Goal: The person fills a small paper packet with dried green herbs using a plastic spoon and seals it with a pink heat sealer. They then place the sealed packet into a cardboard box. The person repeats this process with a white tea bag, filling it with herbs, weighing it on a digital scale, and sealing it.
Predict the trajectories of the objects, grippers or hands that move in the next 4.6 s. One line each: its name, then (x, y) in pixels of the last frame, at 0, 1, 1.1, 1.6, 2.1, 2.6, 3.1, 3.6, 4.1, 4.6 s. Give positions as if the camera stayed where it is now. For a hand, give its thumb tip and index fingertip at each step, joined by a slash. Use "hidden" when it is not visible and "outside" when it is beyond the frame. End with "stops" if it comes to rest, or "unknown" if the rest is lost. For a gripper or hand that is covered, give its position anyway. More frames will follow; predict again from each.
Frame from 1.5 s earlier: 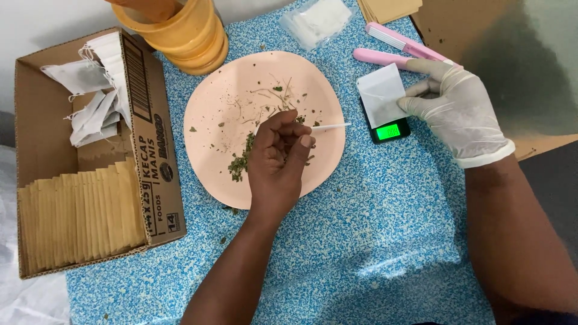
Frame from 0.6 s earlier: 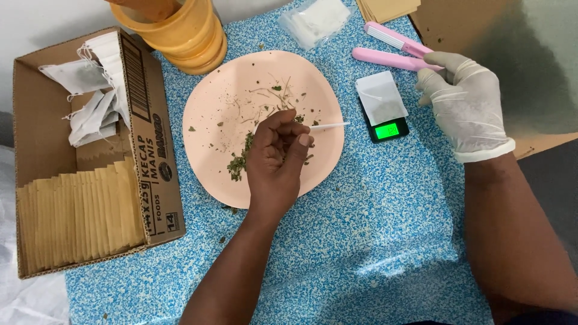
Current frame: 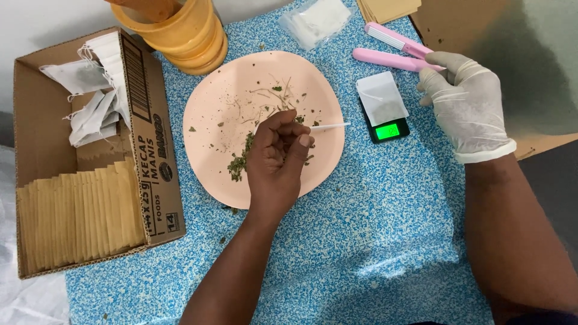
white tea bag: (382, 98) (382, 98) (382, 98) (382, 98) (382, 98) (382, 98) (383, 96) (360, 95) (293, 124) (211, 106)
white plastic spoon: (312, 127) (311, 127) (311, 127) (311, 127) (311, 127) (311, 126) (309, 128) (295, 134) (289, 133) (285, 133)
left hand: (305, 139)/(295, 116) (304, 139)/(295, 116) (305, 138)/(295, 116) (306, 139)/(295, 116) (305, 138)/(295, 116) (305, 139)/(296, 115) (302, 138)/(294, 115) (306, 139)/(294, 107) (301, 138)/(283, 102) (206, 108)/(195, 92)
right hand: (421, 71)/(419, 54) (419, 71)/(418, 54) (420, 71)/(418, 54) (418, 71)/(417, 54) (417, 77)/(417, 55) (403, 92)/(402, 65) (398, 99)/(401, 65) (383, 106)/(387, 64) (319, 138)/(323, 96) (299, 140)/(295, 116)

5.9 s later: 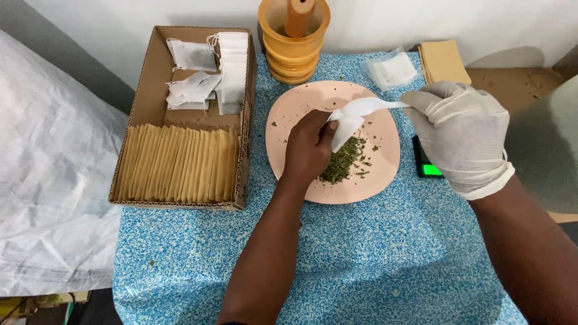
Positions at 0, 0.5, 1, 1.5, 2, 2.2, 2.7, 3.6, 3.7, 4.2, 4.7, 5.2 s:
white tea bag: (345, 126) (352, 137) (357, 119) (359, 117) (360, 116) (360, 115) (359, 116) (358, 116) (358, 116) (357, 116) (354, 114) (337, 101)
white plastic spoon: (381, 105) (378, 128) (389, 116) (388, 117) (388, 116) (388, 116) (389, 117) (388, 117) (388, 117) (389, 118) (397, 115) (408, 115)
left hand: (332, 123)/(338, 116) (345, 124)/(349, 113) (342, 129)/(331, 100) (342, 129)/(338, 108) (342, 129)/(338, 107) (342, 128)/(337, 107) (341, 128)/(337, 106) (340, 127)/(335, 105) (341, 127)/(336, 105) (340, 126)/(335, 104) (337, 125)/(331, 103) (326, 119)/(308, 89)
right hand: (404, 104)/(405, 96) (393, 126)/(388, 121) (401, 115)/(400, 107) (395, 116)/(394, 109) (400, 118)/(398, 108) (403, 121)/(400, 111) (406, 122)/(401, 112) (409, 125)/(407, 114) (410, 126)/(406, 114) (408, 127)/(405, 115) (413, 126)/(413, 112) (426, 125)/(421, 115)

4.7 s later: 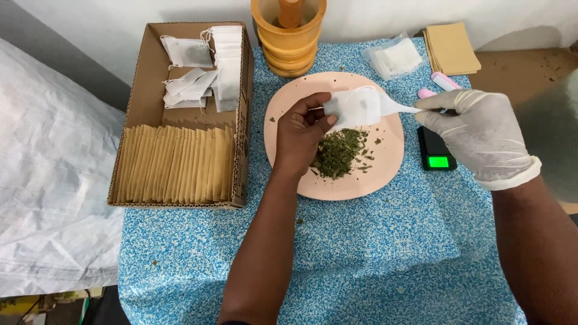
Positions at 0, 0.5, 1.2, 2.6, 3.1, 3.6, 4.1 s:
white tea bag: (352, 107) (334, 94) (316, 96) (386, 132) (376, 136) (371, 133) (372, 134)
white plastic spoon: (397, 107) (409, 106) (374, 137) hidden (400, 151) (394, 149) (394, 150)
left hand: (334, 119)/(328, 96) (323, 113)/(304, 83) (312, 105)/(308, 98) (371, 132)/(369, 128) (374, 142)/(368, 128) (371, 141)/(360, 127) (370, 142)/(361, 127)
right hand: (415, 118)/(414, 103) (429, 117)/(423, 106) (394, 145)/(388, 136) (389, 136)/(392, 130) (444, 134)/(434, 117) (457, 141)/(460, 120) (458, 140)/(462, 119)

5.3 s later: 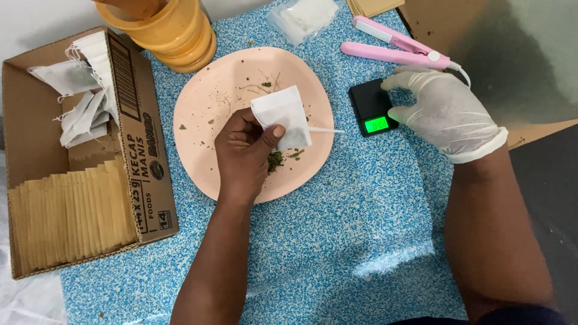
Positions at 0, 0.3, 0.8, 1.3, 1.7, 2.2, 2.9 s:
white tea bag: (282, 118) (282, 119) (284, 119) (296, 123) (296, 120) (297, 121) (290, 123)
left hand: (281, 128)/(269, 114) (281, 128)/(269, 113) (282, 129)/(271, 112) (294, 135)/(281, 115) (282, 128)/(273, 109) (284, 130)/(275, 111) (289, 130)/(273, 107)
right hand: (394, 116)/(382, 86) (394, 118)/(383, 82) (395, 118)/(383, 83) (319, 136)/(310, 97) (309, 135)/(301, 107) (307, 136)/(302, 106) (301, 140)/(294, 108)

